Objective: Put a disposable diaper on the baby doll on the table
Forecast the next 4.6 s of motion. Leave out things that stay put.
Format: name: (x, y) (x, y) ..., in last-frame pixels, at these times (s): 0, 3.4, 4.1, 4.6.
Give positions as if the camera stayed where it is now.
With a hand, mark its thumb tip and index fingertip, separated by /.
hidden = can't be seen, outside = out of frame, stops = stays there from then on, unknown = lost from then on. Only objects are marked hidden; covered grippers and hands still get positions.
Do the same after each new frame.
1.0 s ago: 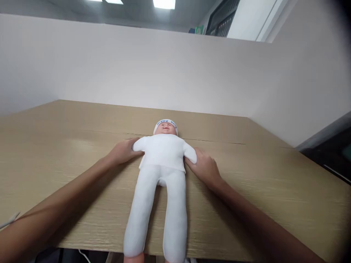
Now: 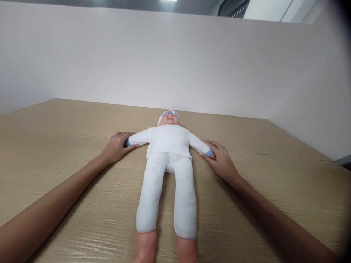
baby doll in white outfit: (169, 158) (167, 173) stops
left hand: (139, 145)/(137, 135) outside outside outside
right hand: (202, 152)/(202, 143) outside outside unknown

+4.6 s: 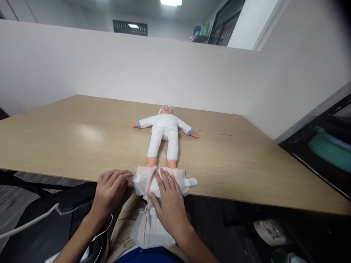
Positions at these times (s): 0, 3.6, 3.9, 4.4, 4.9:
white disposable diaper: (157, 205) (162, 149) (162, 149) (162, 149) (162, 143)
left hand: (125, 179)/(131, 176) (152, 143)/(158, 140) (139, 154)/(154, 149) (149, 156)/(155, 149) (154, 139)/(154, 142)

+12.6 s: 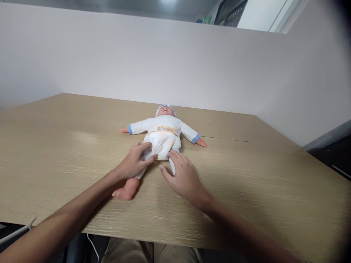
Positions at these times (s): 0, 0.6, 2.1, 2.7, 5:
white disposable diaper: (163, 144) (162, 146) (162, 147) (161, 145) outside
left hand: (157, 155)/(150, 157) (156, 154)/(147, 145) (154, 143)/(153, 149) (152, 144)/(151, 148) unknown
right hand: (162, 165)/(163, 159) (171, 157)/(177, 156) (169, 153)/(170, 153) (173, 158)/(173, 155) outside

